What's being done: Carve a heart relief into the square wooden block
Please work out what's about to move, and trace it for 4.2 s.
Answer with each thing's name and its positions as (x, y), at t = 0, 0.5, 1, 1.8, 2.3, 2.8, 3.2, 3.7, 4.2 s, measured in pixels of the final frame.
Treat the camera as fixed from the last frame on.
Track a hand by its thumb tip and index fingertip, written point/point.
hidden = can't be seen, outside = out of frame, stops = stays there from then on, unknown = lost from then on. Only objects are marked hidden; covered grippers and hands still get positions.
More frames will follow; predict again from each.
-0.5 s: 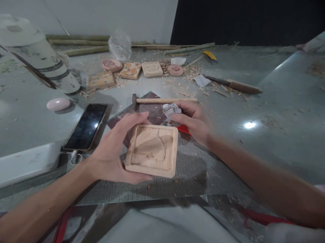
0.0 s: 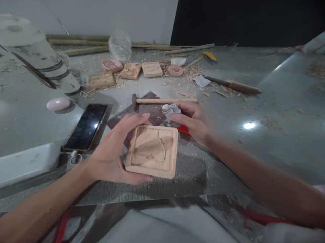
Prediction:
square wooden block with heart carving: (152, 151) (153, 152) (153, 152) (153, 153) (148, 150) (135, 147) (134, 146) (127, 147) (128, 151)
left hand: (152, 180)/(152, 121) (153, 181)/(155, 120) (152, 180)/(154, 119) (152, 183)/(156, 119) (150, 183)/(139, 104) (147, 185)/(131, 100) (146, 182)/(131, 97) (108, 142)/(132, 95) (104, 128)/(133, 97)

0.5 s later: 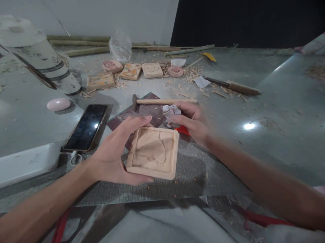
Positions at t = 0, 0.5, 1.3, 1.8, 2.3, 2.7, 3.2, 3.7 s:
square wooden block with heart carving: (153, 153) (154, 153) (154, 153) (149, 151) (135, 148) (134, 147) (127, 148) (128, 151)
left hand: (153, 181)/(155, 120) (152, 180)/(155, 120) (152, 184)/(157, 120) (150, 183)/(139, 105) (147, 186)/(131, 100) (146, 182)/(131, 98) (109, 142)/(132, 96) (105, 129)/(133, 98)

